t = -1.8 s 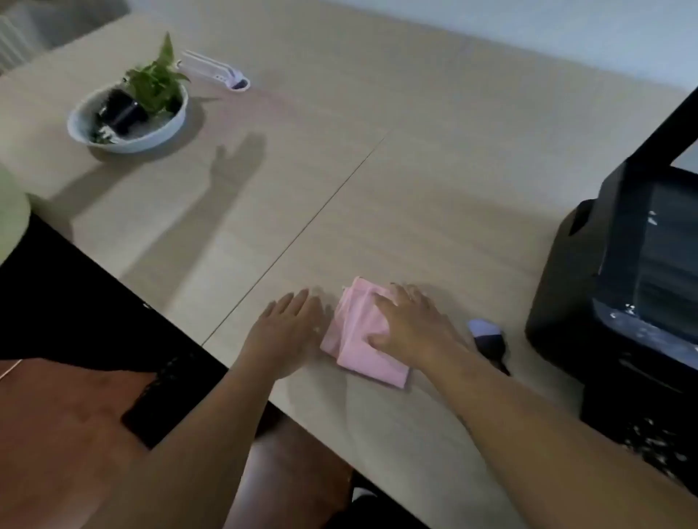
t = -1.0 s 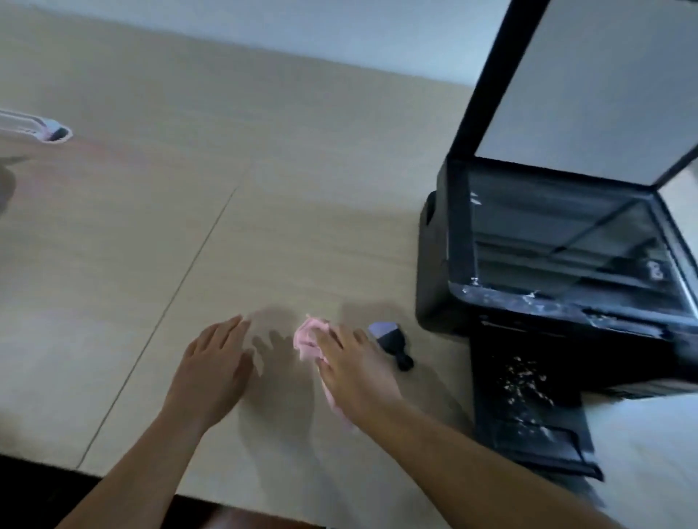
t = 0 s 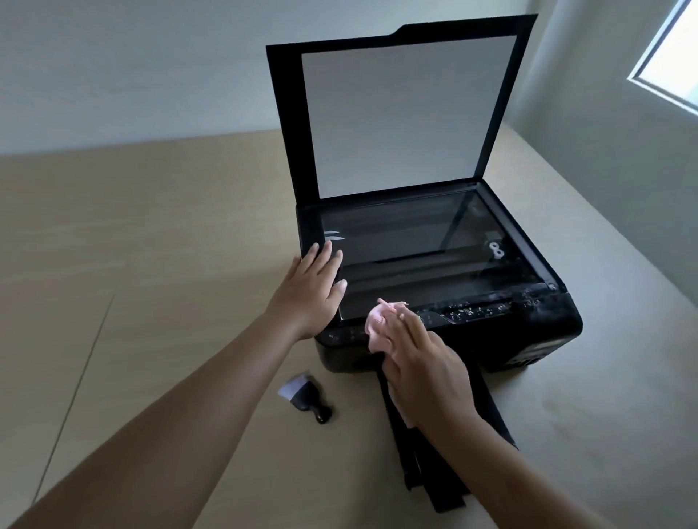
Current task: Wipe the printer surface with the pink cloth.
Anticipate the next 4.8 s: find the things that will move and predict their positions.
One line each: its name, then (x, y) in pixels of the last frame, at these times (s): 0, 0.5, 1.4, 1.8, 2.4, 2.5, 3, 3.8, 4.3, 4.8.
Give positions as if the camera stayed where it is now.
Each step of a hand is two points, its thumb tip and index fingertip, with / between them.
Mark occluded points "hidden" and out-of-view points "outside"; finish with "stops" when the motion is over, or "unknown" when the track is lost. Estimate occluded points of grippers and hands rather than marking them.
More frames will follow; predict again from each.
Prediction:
pink cloth: (382, 326) (384, 333) (412, 324) (430, 323) (365, 327) (386, 323) (343, 336) (353, 340) (385, 333) (390, 338)
right hand: (390, 355)/(388, 314) (380, 373)/(387, 319) (412, 338)/(417, 308) (426, 335)/(434, 310) (362, 355)/(363, 307) (384, 352)/(391, 303) (341, 349)/(335, 313) (355, 353)/(353, 331) (387, 358)/(391, 306) (385, 365)/(397, 306)

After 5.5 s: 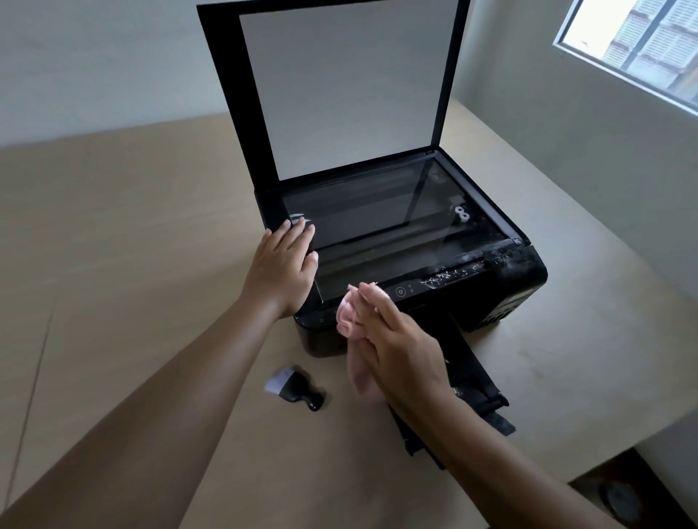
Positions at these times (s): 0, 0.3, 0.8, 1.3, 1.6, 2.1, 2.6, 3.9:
pink cloth: (352, 322) (327, 316) (322, 319) (385, 310) (417, 304) (451, 309) (443, 316) (417, 324)
left hand: (311, 249)/(308, 220) (311, 249)/(307, 219) (310, 250)/(308, 220) (311, 250)/(308, 221) (310, 252)/(306, 224) (352, 256)/(328, 226) (353, 257)/(329, 226) (398, 308)/(374, 238)
right hand: (350, 329)/(349, 289) (337, 324)/(330, 296) (325, 333)/(323, 305) (393, 313)/(387, 287) (420, 299)/(410, 271) (460, 285)/(454, 249) (461, 284)/(462, 270) (423, 281)/(416, 284)

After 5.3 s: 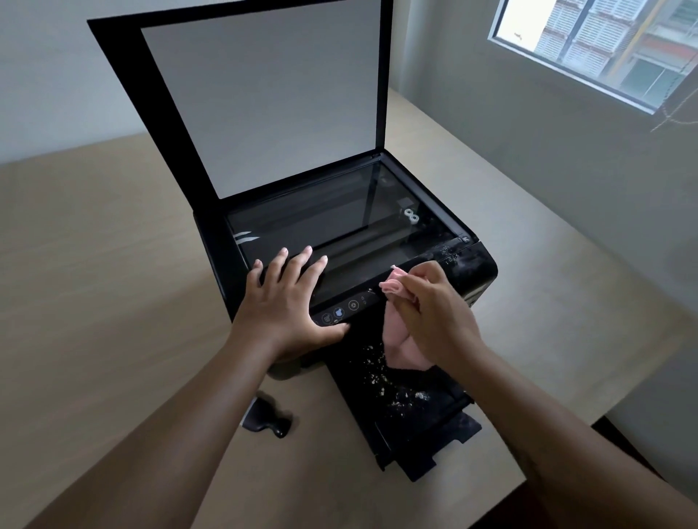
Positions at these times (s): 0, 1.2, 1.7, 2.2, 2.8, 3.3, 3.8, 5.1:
pink cloth: (401, 325) (364, 327) (359, 342) (417, 312) (412, 308) (444, 264) (463, 268) (462, 260)
left hand: (350, 325)/(323, 251) (351, 324)/(323, 251) (349, 324)/(324, 251) (349, 325)/(322, 252) (349, 326)/(322, 253) (364, 315)/(324, 250) stops
right hand: (388, 291)/(394, 291) (356, 299)/(351, 293) (356, 333)/(342, 319) (420, 287)/(409, 275) (419, 302)/(410, 277) (436, 270)/(434, 246) (466, 265)/(454, 250) (427, 278)/(413, 261)

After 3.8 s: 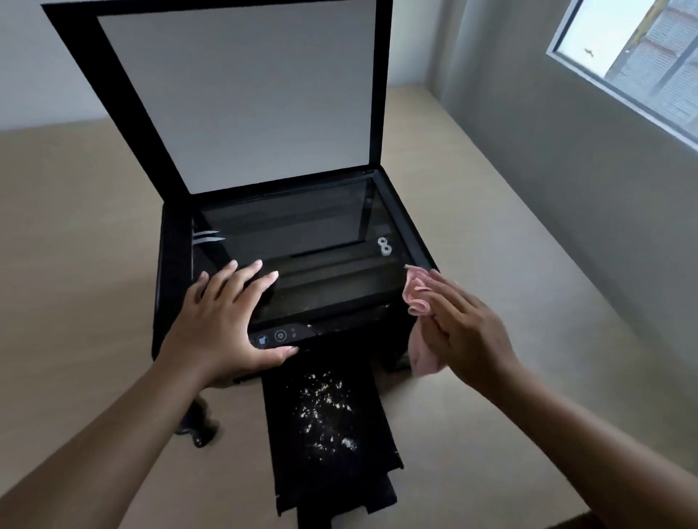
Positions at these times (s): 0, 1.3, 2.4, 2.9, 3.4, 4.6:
pink cloth: (421, 316) (417, 309) (405, 331) (341, 324) (319, 341) (373, 342)
left hand: (295, 348)/(274, 270) (292, 347)/(271, 270) (294, 348)/(273, 270) (244, 364)/(242, 270) (239, 360)/(236, 269) (236, 361)/(235, 269)
right hand: (425, 314)/(416, 294) (372, 321)/(364, 298) (408, 321)/(398, 299) (303, 335)/(296, 304) (306, 337)/(301, 309) (415, 306)/(412, 296)

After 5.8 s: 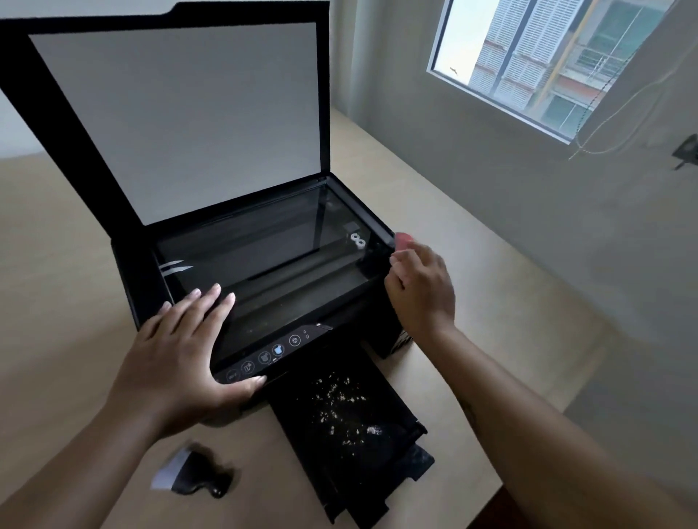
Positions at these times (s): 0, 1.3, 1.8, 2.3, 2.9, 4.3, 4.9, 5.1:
pink cloth: (404, 243) (220, 342) (186, 369) (263, 335) (409, 294) (383, 335) (428, 332) (403, 337)
left hand: (263, 377)/(231, 291) (179, 290)/(196, 266) (183, 291)/(196, 266) (197, 293)/(194, 266) (295, 316)/(266, 278) (294, 315)/(267, 273) (291, 313)/(265, 275) (289, 311)/(262, 275)
right hand: (397, 272)/(396, 267) (202, 361)/(211, 358) (158, 409)/(169, 392) (242, 366)/(243, 352) (402, 328)/(383, 310) (403, 343)/(387, 345) (433, 319)/(434, 306) (425, 333)/(421, 322)

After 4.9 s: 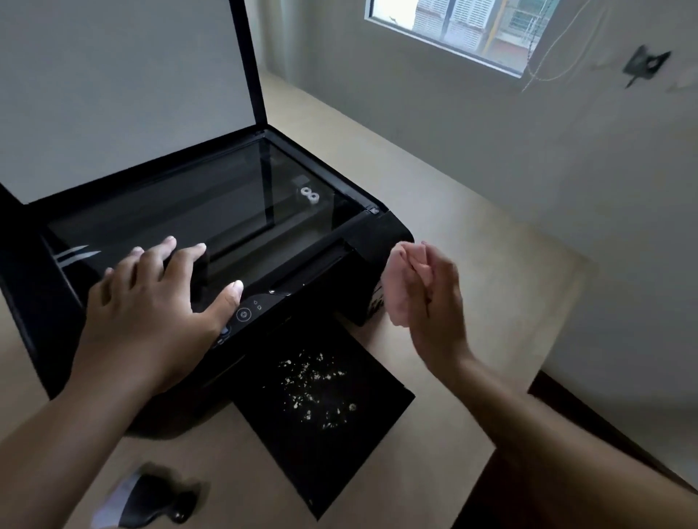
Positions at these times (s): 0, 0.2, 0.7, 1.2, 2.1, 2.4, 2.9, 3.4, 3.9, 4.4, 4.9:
pink cloth: (404, 281) (377, 297) (392, 285) (404, 238) (315, 297) (225, 371) (236, 364) (328, 299) (227, 354) (343, 287) (339, 293)
left hand: (235, 282)/(199, 244) (233, 281)/(196, 246) (237, 282)/(203, 247) (237, 281)/(203, 244) (229, 307)/(209, 245) (232, 309)/(212, 250) (231, 308)/(212, 249) (230, 306)/(210, 249) (226, 304)/(210, 249) stops
right hand: (407, 265)/(406, 252) (401, 288)/(394, 278) (405, 279)/(426, 258) (388, 231)/(385, 220) (325, 287)/(343, 269) (233, 363)/(259, 344) (254, 347)/(279, 332) (346, 278)/(341, 286) (200, 364)/(255, 325) (346, 275)/(354, 278) (334, 276)/(346, 278)

